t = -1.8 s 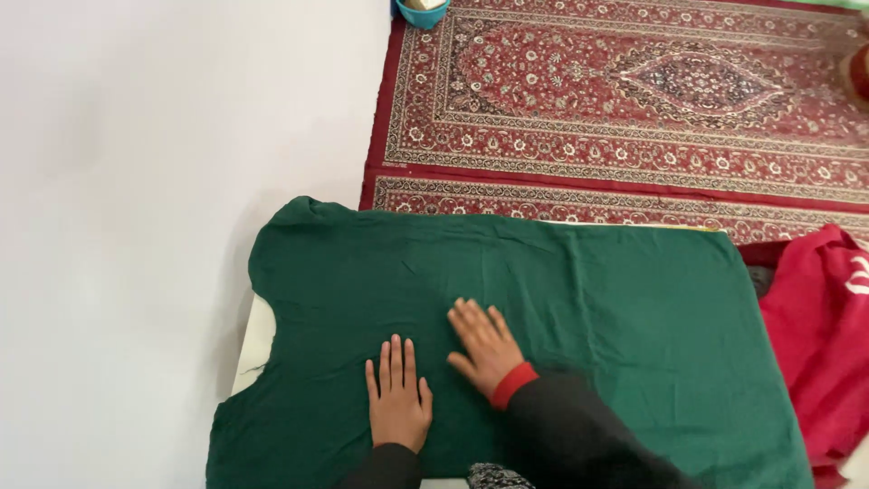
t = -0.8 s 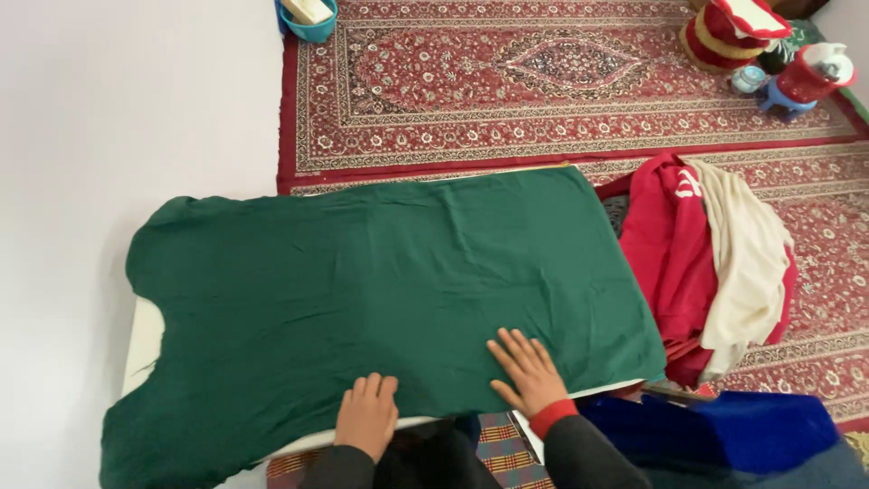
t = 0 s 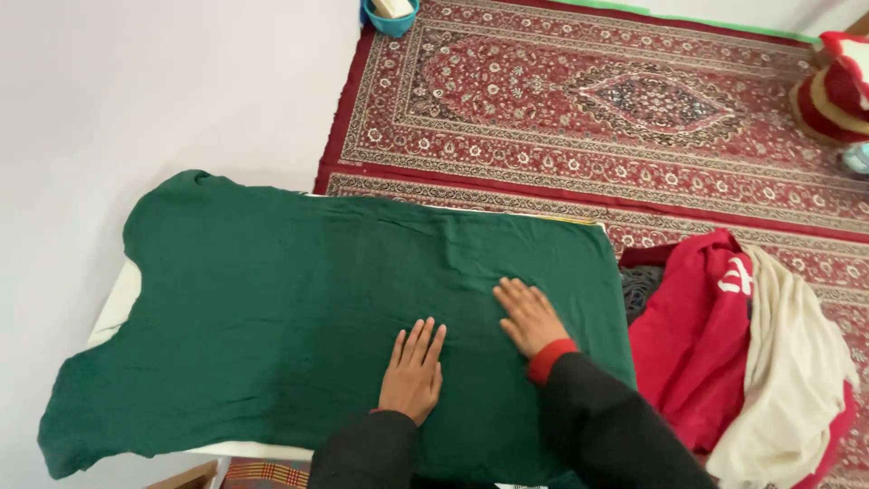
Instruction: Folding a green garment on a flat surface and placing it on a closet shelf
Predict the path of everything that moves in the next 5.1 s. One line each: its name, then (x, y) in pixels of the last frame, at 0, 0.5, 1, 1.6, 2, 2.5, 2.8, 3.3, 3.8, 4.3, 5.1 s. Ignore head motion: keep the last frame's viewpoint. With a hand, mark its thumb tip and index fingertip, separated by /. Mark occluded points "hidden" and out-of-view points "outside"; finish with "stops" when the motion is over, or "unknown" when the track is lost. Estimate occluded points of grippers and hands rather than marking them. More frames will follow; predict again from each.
green garment with gold trim: (367, 319) (367, 319) (367, 319) (367, 319) (367, 319) (367, 319) (367, 319) (351, 313) (345, 312) (353, 288) (347, 280)
left hand: (442, 362)/(444, 328) (441, 359)/(443, 321) (439, 370)/(441, 346) (443, 364)/(444, 343) (445, 365)/(447, 341) (446, 381)/(446, 351) (417, 477)/(430, 440) (387, 458)/(406, 439) (383, 445)/(400, 431) (379, 360)/(387, 347) (412, 317)/(414, 315)
right hand: (500, 323)/(493, 291) (433, 314)/(416, 285) (464, 261)/(469, 228) (553, 271)/(575, 242) (508, 370)/(519, 328) (481, 415)/(499, 377) (564, 455)/(592, 429) (626, 456)/(624, 466) (661, 453)/(663, 456) (660, 359)/(677, 363) (613, 345)/(628, 338)

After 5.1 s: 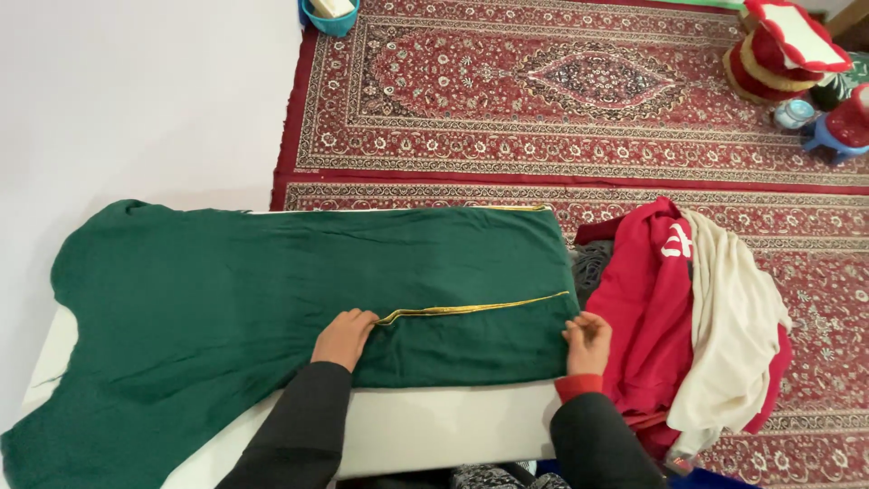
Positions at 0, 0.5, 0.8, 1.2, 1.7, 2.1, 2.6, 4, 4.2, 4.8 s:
green garment with gold trim: (306, 296) (304, 294) (303, 296) (314, 298) (314, 298) (314, 298) (314, 298) (271, 300) stops
left hand: (374, 325)/(376, 323) (373, 319)/(380, 313) (358, 317)/(373, 301) (417, 363)/(406, 325) (391, 372)/(393, 346) (274, 391)/(262, 374) outside (36, 373)/(41, 344) (79, 383)/(74, 362) (55, 370)/(55, 360)
right hand: (572, 325)/(585, 316) (573, 323)/(579, 313) (584, 325)/(593, 308) (505, 345)/(522, 310) (453, 363)/(471, 323) (494, 343)/(520, 313) (438, 352)/(472, 322) (89, 457)/(117, 434) (96, 461)/(103, 442) (181, 301)/(181, 289)

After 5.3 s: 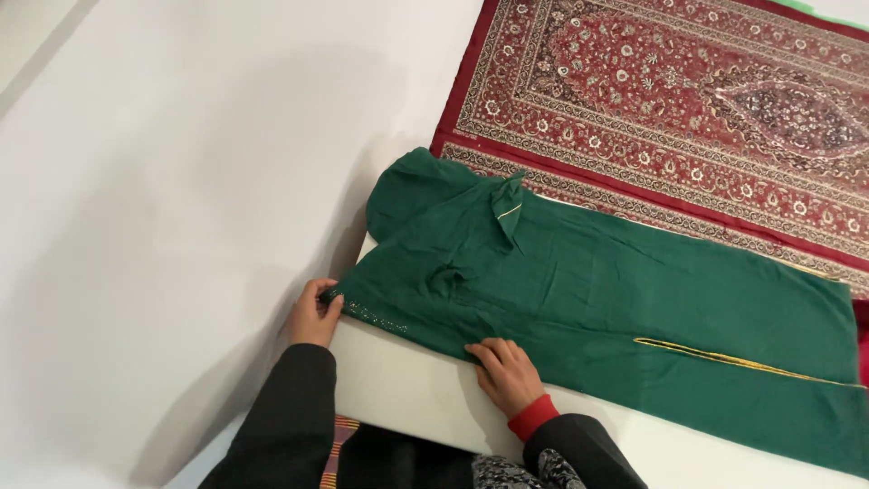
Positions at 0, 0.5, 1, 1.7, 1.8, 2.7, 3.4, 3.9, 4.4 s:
green garment with gold trim: (577, 296) (586, 299) (579, 293) (590, 299) (589, 298) (584, 297) (604, 305) stops
left hand: (337, 300)/(335, 284) (442, 337)/(458, 317) (550, 382)/(569, 371) (611, 396)/(626, 396) (637, 401)/(649, 401) (760, 443)/(755, 448) (581, 395)/(595, 384) (501, 352)/(502, 359) (438, 336)/(443, 337)
right hand: (478, 364)/(469, 347) (545, 374)/(533, 358) (722, 421)/(716, 406) (740, 443)/(741, 429) (762, 448)/(764, 434) outside (859, 453)/outside (574, 392)/(571, 378) (533, 395)/(533, 371)

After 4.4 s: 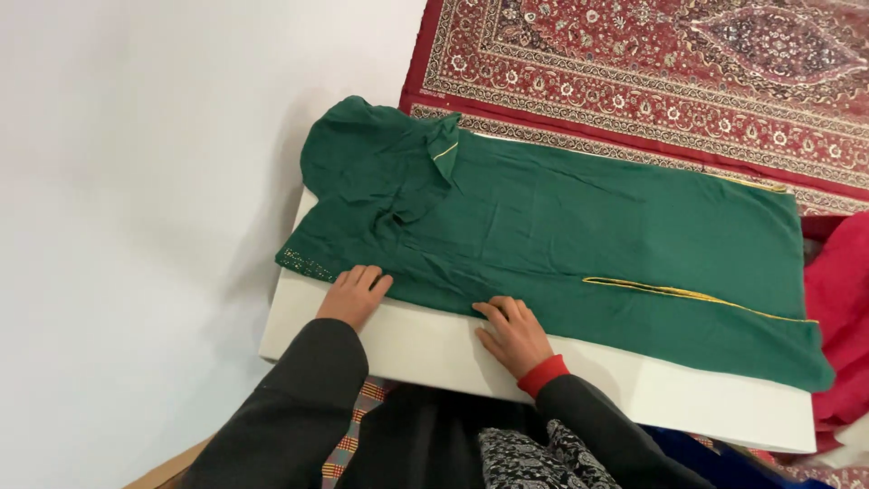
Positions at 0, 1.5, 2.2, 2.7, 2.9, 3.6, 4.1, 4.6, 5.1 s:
left hand: (383, 282)/(387, 282) (421, 291)/(413, 245) (626, 326)/(635, 285) (612, 328)/(637, 298) (556, 315)/(557, 277) (400, 298)/(378, 253) (306, 285)/(275, 256) (278, 281)/(273, 275) (284, 283)/(277, 278)
right hand: (478, 329)/(475, 306) (662, 349)/(689, 321) (709, 339)/(737, 309) (697, 346)/(723, 312) (750, 343)/(783, 319) (541, 293)/(561, 255) (439, 176)/(453, 142) (512, 198)/(509, 185) (487, 258)/(515, 230)

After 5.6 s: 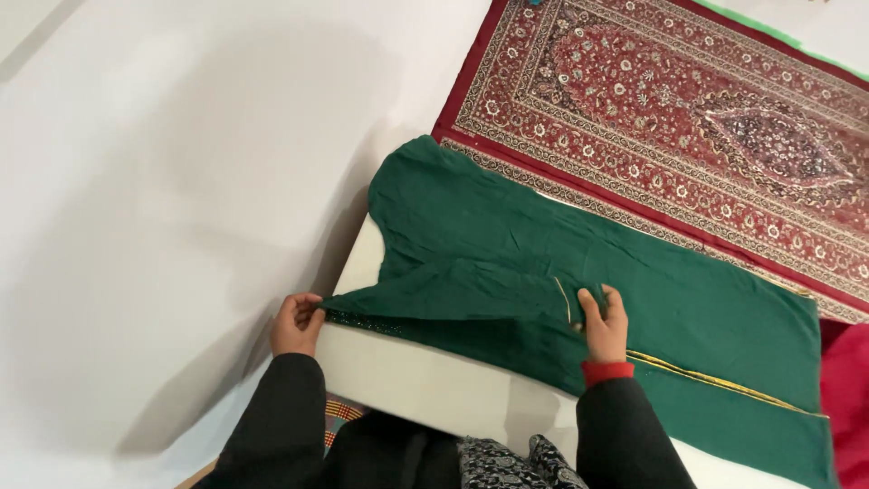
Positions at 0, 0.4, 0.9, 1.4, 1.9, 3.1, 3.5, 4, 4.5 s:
green garment with gold trim: (577, 299) (578, 301) (573, 301) (576, 300) (576, 300) (559, 307) (575, 301) (620, 315) (609, 329)
left hand: (321, 311)/(316, 301) (323, 311)/(321, 300) (368, 313)/(381, 282) (467, 333)/(465, 283) (482, 345)/(503, 301) (676, 286)/(694, 254) (677, 258)/(685, 252) (671, 286)/(670, 277) (651, 330)/(657, 333)
right hand: (582, 292)/(588, 292) (567, 354)/(576, 350) (570, 352)/(585, 341) (511, 333)/(534, 300) (509, 347)/(533, 311) (779, 316)/(786, 291) (789, 308)/(792, 295) (844, 353)/(855, 350) (819, 406)/(825, 398)

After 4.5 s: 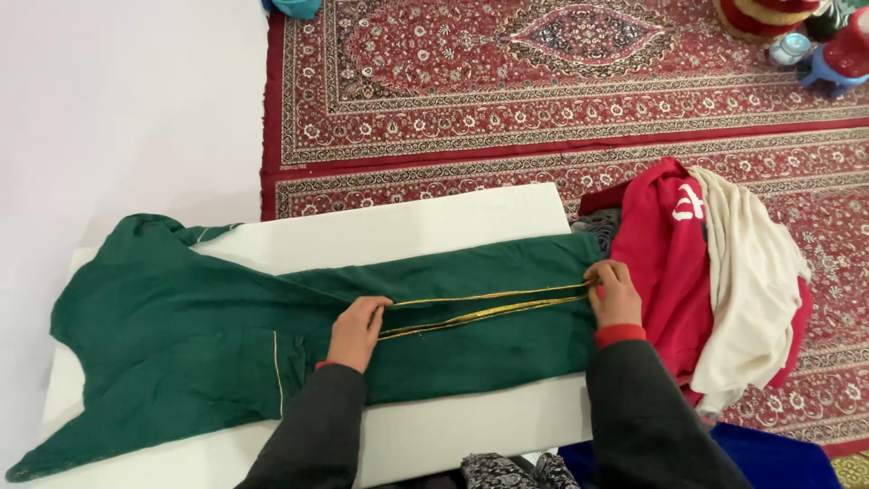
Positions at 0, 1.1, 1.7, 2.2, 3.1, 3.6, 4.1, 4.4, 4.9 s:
green garment with gold trim: (323, 333) (316, 340) (318, 337) (318, 337) (230, 341) (245, 350) (254, 352) (229, 364) (135, 388)
left hand: (380, 307)/(392, 305) (403, 322)/(406, 311) (409, 303)/(389, 263) (272, 333)/(259, 306) (117, 311)/(137, 301) (92, 316)/(110, 312) (99, 353)/(100, 335) (56, 345)/(68, 338) (26, 322)/(34, 306)
right hand: (591, 287)/(590, 276) (570, 296)/(562, 271) (528, 258)/(554, 236) (325, 313)/(335, 281) (140, 262)/(140, 249) (169, 295)/(192, 279) (154, 299)/(161, 293) (117, 468)/(99, 464) outside

